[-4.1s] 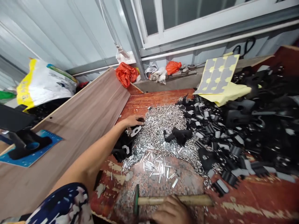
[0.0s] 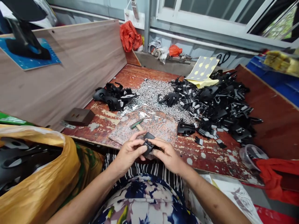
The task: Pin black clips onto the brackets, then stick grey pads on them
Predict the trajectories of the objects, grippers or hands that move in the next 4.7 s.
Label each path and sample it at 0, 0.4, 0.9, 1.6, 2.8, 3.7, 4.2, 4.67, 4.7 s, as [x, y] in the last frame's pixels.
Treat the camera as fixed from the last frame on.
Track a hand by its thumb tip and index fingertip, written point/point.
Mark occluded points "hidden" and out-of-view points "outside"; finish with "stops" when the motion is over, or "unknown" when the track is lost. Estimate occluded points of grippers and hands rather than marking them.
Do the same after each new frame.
green-headed hammer with wooden handle: [145, 134] [145, 134] [145, 134] [145, 134] [145, 134] [145, 134] [153, 137] [159, 137] [157, 139]
black bracket with round hole: [148, 142] [143, 135] [148, 147] [142, 144] [136, 140] [136, 142] [118, 160] [125, 148] [125, 148]
small black clip: [149, 146] [143, 142] [140, 146] [136, 151] hidden hidden hidden hidden hidden
small metal pin: hidden [163, 121] [151, 159] hidden hidden hidden hidden hidden hidden
left hand: [150, 147]/[151, 149] [144, 145]/[144, 146] [152, 161]/[148, 163] [137, 150]/[132, 157] [132, 140]/[134, 145] [131, 144]/[132, 152] [110, 152]/[116, 149] [120, 140]/[123, 150] [120, 140]/[123, 150]
right hand: [155, 147]/[146, 142] [164, 123]/[163, 125] [152, 164]/[154, 161] [166, 128]/[162, 129] [136, 148]/[132, 150] [137, 150]/[138, 155] [151, 141]/[154, 139] [162, 147]/[155, 135] [161, 148]/[153, 137]

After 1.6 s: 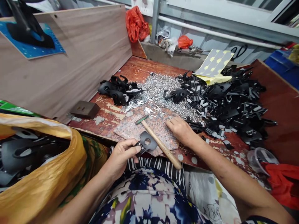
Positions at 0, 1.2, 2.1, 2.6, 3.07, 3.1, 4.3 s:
green-headed hammer with wooden handle: [157, 141] [157, 141] [157, 141] [155, 135] [161, 136] [159, 138] [157, 137]
black bracket with round hole: [147, 142] [141, 138] [141, 140] [122, 157] [129, 144] [129, 144] hidden
left hand: [142, 148]/[137, 154] [138, 137]/[139, 143] [136, 142]/[137, 150] [114, 148]/[120, 145] [124, 136]/[127, 146] [124, 136]/[127, 146] [130, 141]/[134, 141]
right hand: [171, 126]/[167, 127] [142, 146]/[137, 148] [142, 148]/[143, 153] [155, 139]/[158, 137] [167, 146]/[161, 134] [166, 147]/[159, 136] [144, 94]/[138, 91]

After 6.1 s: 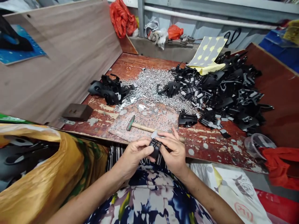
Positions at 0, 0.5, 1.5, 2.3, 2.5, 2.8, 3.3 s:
black bracket with grey pad: [155, 142] [146, 137] [138, 134] [139, 141] [135, 139] [133, 137] [133, 134]
small black clip: [156, 144] [143, 142] [135, 138] [134, 146] [130, 145] hidden hidden
small metal pin: hidden hidden hidden hidden [156, 127] [131, 143] hidden
left hand: [156, 147]/[159, 148] [145, 146]/[145, 149] [136, 135]/[139, 137] [137, 144]/[132, 151] [131, 141]/[131, 147] [130, 136]/[134, 141] [129, 138]/[128, 143]
right hand: [160, 144]/[153, 140] [168, 139]/[161, 136] [143, 115]/[141, 117] [160, 135]/[159, 137] [161, 129]/[154, 130] [137, 141]/[131, 138] [125, 148]/[120, 149]

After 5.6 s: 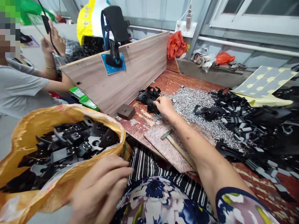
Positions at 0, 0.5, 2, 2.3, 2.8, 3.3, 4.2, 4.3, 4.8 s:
black bracket with grey pad: hidden [192, 100] [180, 165] [181, 166] [180, 171] [207, 179] [215, 185] [220, 185] [212, 176]
black bracket with round hole: hidden [178, 111] [185, 131] stops
black hooked bracket with grey pad: hidden [167, 107] [185, 108] stops
small black clip: hidden hidden [239, 179] [239, 179] [239, 180] [245, 179] [246, 179] [237, 178] [212, 182]
left hand: [121, 180]/[128, 174] [157, 149]/[159, 156] [181, 167]/[174, 159] [182, 170]/[175, 161] [178, 171]/[173, 163] [208, 186]/[201, 184] [216, 188]/[209, 190] [221, 191]/[215, 192] [215, 187]/[213, 189]
right hand: [154, 102]/[153, 104] [185, 105]/[189, 108] [248, 184]/[241, 169] [238, 178]/[231, 171] [245, 179]/[242, 173] [243, 182]/[241, 180] [247, 183]/[238, 172] [239, 181]/[233, 174] [215, 185]/[209, 173]

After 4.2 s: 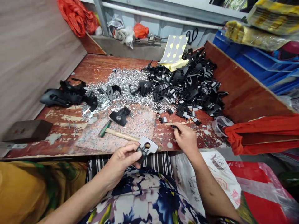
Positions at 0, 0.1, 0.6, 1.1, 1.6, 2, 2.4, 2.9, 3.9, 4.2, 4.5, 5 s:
black bracket with grey pad: [146, 148] [150, 146] [143, 143] [133, 143] [133, 142] [133, 140] [133, 141] [139, 139] [137, 142] [129, 140] [122, 141] [123, 139]
small black clip: [175, 128] [165, 131] [144, 148] hidden hidden hidden hidden hidden hidden hidden hidden hidden
small black clip: [163, 119] [163, 119] [163, 119] [163, 119] [167, 118] [172, 116] [163, 124] [143, 142] [132, 148] [123, 147] hidden hidden
small metal pin: hidden hidden hidden hidden hidden hidden hidden hidden hidden [154, 134] [124, 147] [117, 148]
left hand: [144, 152]/[144, 155] [148, 151]/[148, 153] [144, 150]/[146, 153] [131, 150]/[132, 153] [132, 150]/[132, 152] [131, 149]/[132, 150] [130, 148]/[131, 149] [141, 144]/[140, 149] [134, 146]/[129, 154] [125, 143]/[123, 148] [114, 139]/[121, 142] [117, 141]/[121, 145]
right hand: [176, 129]/[171, 125] [167, 132]/[162, 130] [149, 148]/[138, 142] [165, 130]/[159, 129] [165, 118]/[165, 120] [175, 112]/[173, 113] [164, 115]/[163, 117] [146, 137]/[146, 138] [160, 140]/[158, 140] [158, 133]/[155, 134] [127, 144]/[125, 147] [124, 151]/[114, 155]

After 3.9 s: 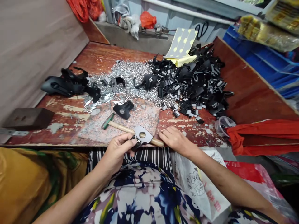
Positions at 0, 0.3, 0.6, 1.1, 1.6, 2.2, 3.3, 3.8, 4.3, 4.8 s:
black bracket with grey pad: [142, 136] [134, 134] [128, 135] [128, 132] [105, 153] [100, 144] hidden hidden hidden hidden
black bracket with round hole: [123, 110] [123, 110] [123, 110] [123, 110] [123, 110] [123, 110] [122, 110] [119, 132] [123, 131] [141, 137]
small black clip: [137, 142] [128, 141] hidden hidden hidden hidden hidden hidden hidden hidden
small black clip: hidden hidden hidden hidden hidden hidden hidden [177, 113] [177, 117] [177, 120]
small metal pin: hidden [159, 130] [130, 141] [123, 141] hidden hidden hidden hidden hidden hidden
left hand: [139, 140]/[133, 148] [130, 137]/[128, 142] [120, 132]/[126, 135] [123, 134]/[125, 138] [111, 157]/[103, 151] [93, 136]/[101, 143] unknown
right hand: [163, 136]/[161, 136] [163, 129]/[160, 130] [134, 137]/[131, 141] [129, 144]/[120, 148] [120, 148]/[117, 151] [138, 136]/[131, 127] [131, 107]/[124, 103] [120, 155]/[118, 140] [178, 120]/[177, 121] [177, 122]/[171, 120]

